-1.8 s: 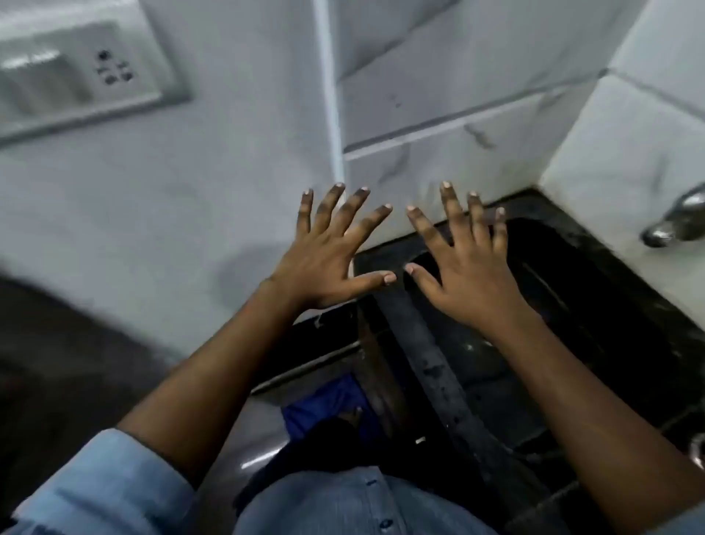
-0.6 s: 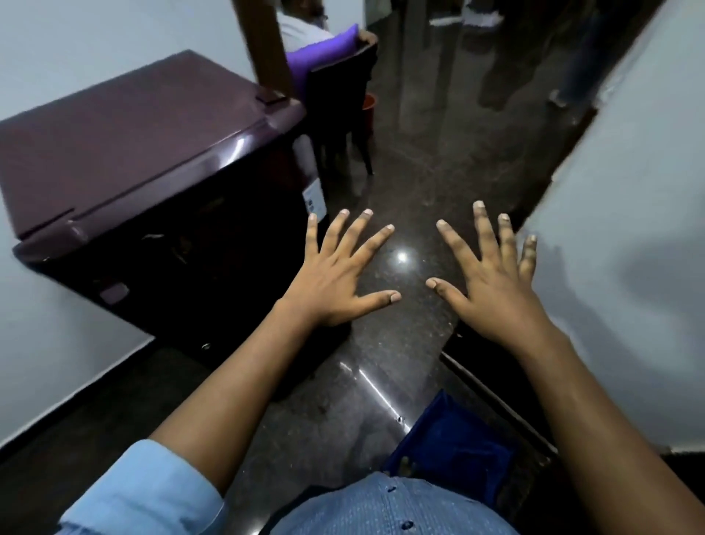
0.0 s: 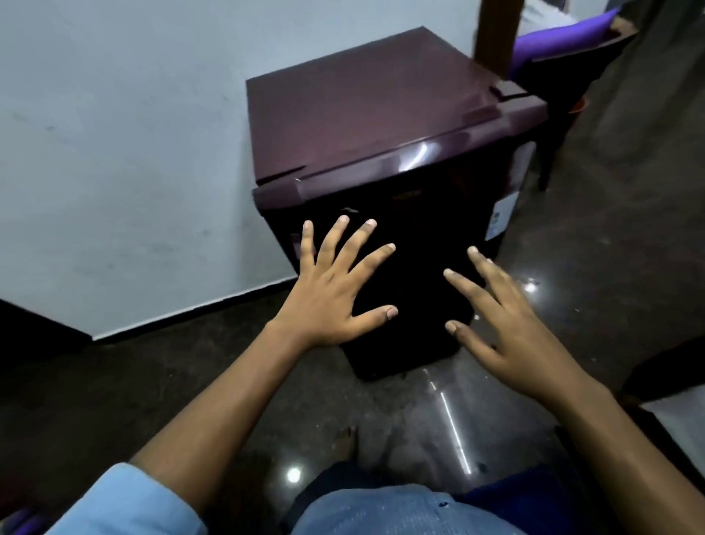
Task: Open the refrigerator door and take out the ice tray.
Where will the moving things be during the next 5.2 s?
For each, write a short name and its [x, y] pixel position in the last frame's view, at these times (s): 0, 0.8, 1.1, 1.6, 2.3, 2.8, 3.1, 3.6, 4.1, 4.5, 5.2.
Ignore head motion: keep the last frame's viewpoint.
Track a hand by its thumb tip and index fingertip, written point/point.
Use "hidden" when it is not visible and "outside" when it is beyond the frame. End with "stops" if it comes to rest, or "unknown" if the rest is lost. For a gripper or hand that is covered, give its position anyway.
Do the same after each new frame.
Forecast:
maroon refrigerator door: [405, 226] [351, 195] [353, 198] [352, 203] [359, 202] [367, 220] [371, 235] [421, 274] [446, 290] [499, 304] [563, 311]
left hand: [391, 306]/[384, 243] [237, 177]/[252, 166] [270, 150]/[290, 144] [299, 153]/[322, 143] [301, 157]/[322, 141] [299, 158]/[324, 141] [298, 157]/[323, 142] [349, 160]/[363, 126] [501, 291]/[563, 230] [600, 307]/[651, 247] [697, 285]/outside
right hand: [451, 327]/[448, 272] [312, 240]/[305, 253] [318, 233]/[301, 255] [307, 236]/[297, 267] [309, 237]/[308, 271] [348, 288]/[329, 316] [355, 294]/[357, 334] [479, 369]/[454, 353] [457, 357]/[526, 339] [575, 362]/[703, 348] outside

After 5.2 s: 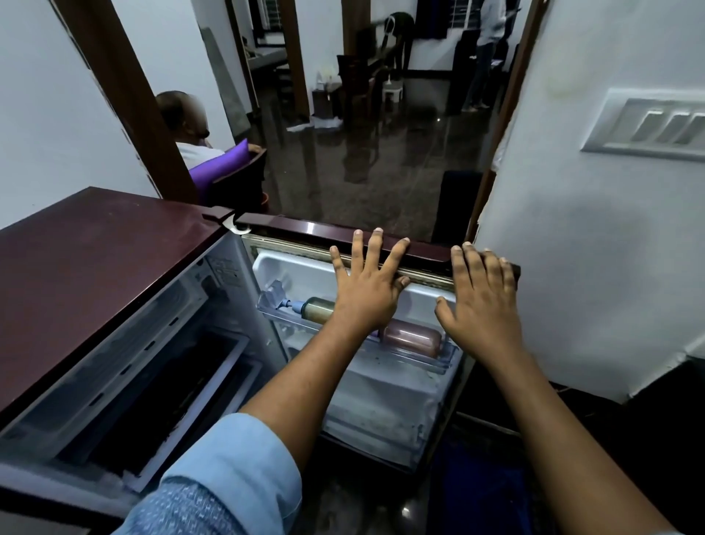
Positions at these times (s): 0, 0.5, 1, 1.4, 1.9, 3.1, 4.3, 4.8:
maroon refrigerator door: [369, 336] [371, 337] [378, 339] [366, 316] stops
white plastic ice tray: hidden hidden hidden hidden hidden [110, 345] [115, 345] [132, 347]
left hand: [407, 274]/[402, 237] [405, 277]/[400, 236] [407, 291]/[396, 239] [378, 301]/[361, 257] [263, 361]/[227, 329] [145, 385]/[107, 378] [85, 372]/[83, 382] unknown
right hand: [444, 300]/[462, 249] [443, 301]/[462, 249] [443, 299]/[462, 250] [402, 287]/[404, 255] [287, 325]/[275, 309] [176, 345]/[167, 328] [169, 306]/[173, 311] unknown

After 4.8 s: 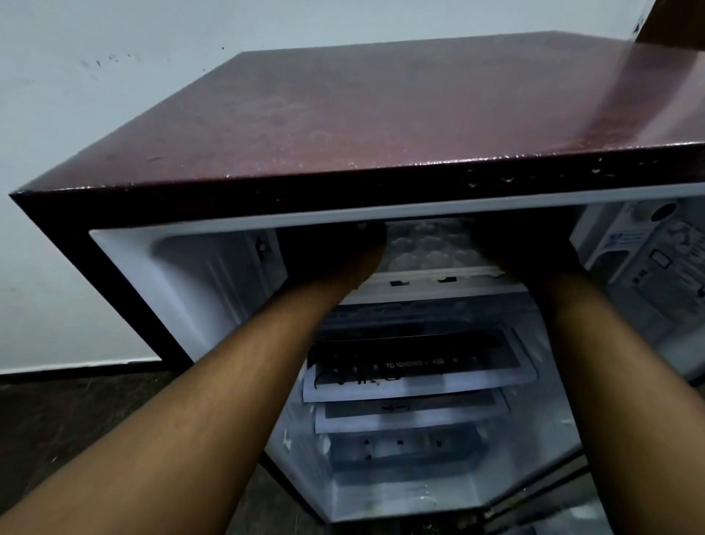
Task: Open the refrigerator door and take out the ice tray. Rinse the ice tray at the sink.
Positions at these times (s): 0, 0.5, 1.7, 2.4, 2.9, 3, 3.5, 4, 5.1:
white plastic ice tray: [433, 264] [451, 289] hidden hidden hidden hidden hidden hidden hidden

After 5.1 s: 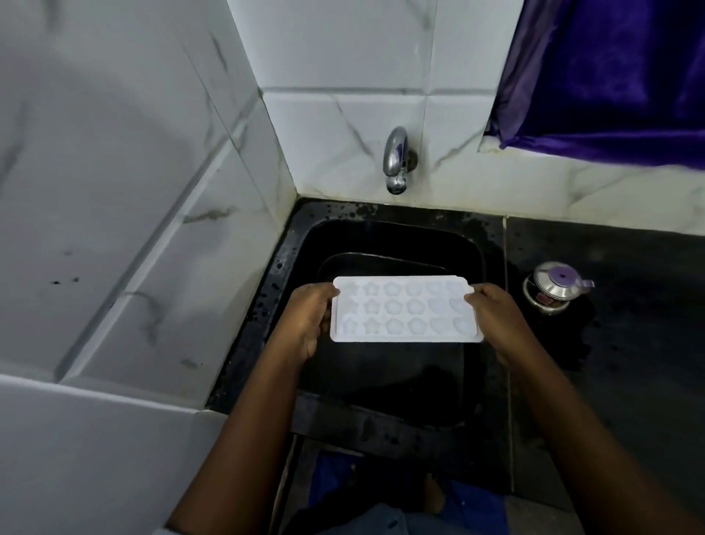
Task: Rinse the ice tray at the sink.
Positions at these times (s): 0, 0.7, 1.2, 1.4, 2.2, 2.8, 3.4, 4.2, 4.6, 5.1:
white plastic ice tray: [405, 309] [399, 273] [396, 255] [392, 250] [385, 232] [389, 224] [384, 216] [382, 209] [379, 204] [382, 260]
left hand: [337, 294]/[344, 298] [342, 235]/[355, 247] [333, 224]/[354, 234] [325, 220]/[346, 228] [308, 214]/[331, 218] [262, 212]/[302, 207] [271, 208]/[303, 207] [260, 201]/[291, 195] [259, 198]/[288, 193] [309, 237]/[320, 232]
right hand: [468, 295]/[460, 295] [464, 284]/[454, 271] [460, 265]/[456, 246] [459, 265]/[453, 238] [451, 257]/[461, 217] [468, 263]/[486, 213] [466, 262]/[482, 209] [469, 260]/[477, 208] [463, 252]/[472, 203] [447, 264]/[435, 243]

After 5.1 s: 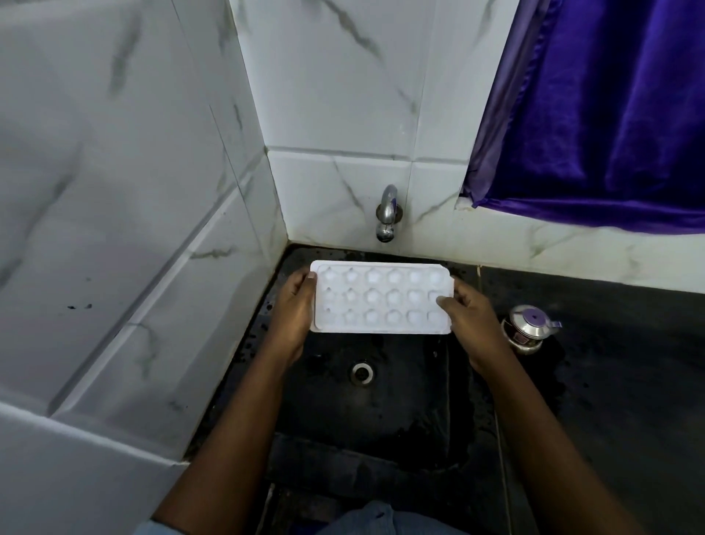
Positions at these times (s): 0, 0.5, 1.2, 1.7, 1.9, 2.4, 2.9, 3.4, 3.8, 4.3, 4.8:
white plastic ice tray: [381, 297] [354, 292] [349, 291] [353, 286] [353, 285] [352, 285] [357, 287] [366, 292] [397, 276] [425, 278] [371, 270]
left hand: [313, 274]/[323, 270] [287, 288]/[315, 291] [292, 302]/[316, 297] [298, 297]/[319, 294] [298, 297]/[319, 294] [296, 296]/[318, 292] [300, 294]/[323, 292] [303, 291]/[328, 289] [320, 280]/[335, 283] [328, 285]/[341, 285] [299, 294]/[310, 296]
right hand: [439, 300]/[428, 281] [406, 233]/[398, 246] [386, 232]/[384, 235] [385, 233]/[387, 234] [386, 230]/[387, 231] [388, 228]/[390, 231] [409, 230]/[402, 249] [419, 272]/[414, 272] [450, 277]/[447, 276] [478, 282]/[476, 281] [420, 272]/[419, 273]

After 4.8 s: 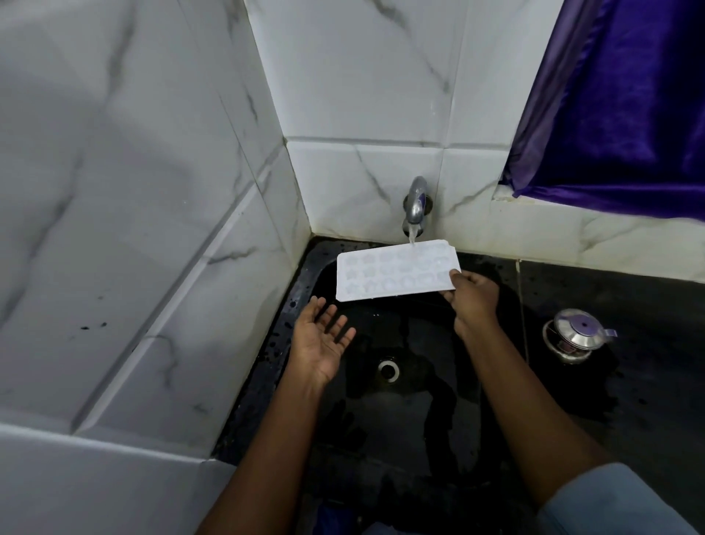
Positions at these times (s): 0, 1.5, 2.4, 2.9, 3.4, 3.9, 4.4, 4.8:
white plastic ice tray: [398, 270] [454, 280] [384, 277] [381, 301] [373, 322] [361, 331] [370, 338] [389, 333]
left hand: [321, 298]/[332, 299] [340, 306]/[354, 307] [316, 320]/[333, 320] [298, 306]/[318, 308] [305, 317]/[337, 319] [290, 332]/[320, 334] [295, 331]/[323, 337] [310, 326]/[340, 333]
right hand: [452, 273]/[451, 274] [508, 290]/[506, 290] [441, 278]/[440, 277] [440, 290]/[438, 290] [433, 308]/[428, 310] [415, 224]/[419, 225] [415, 226]/[412, 234] [444, 253]/[438, 258]

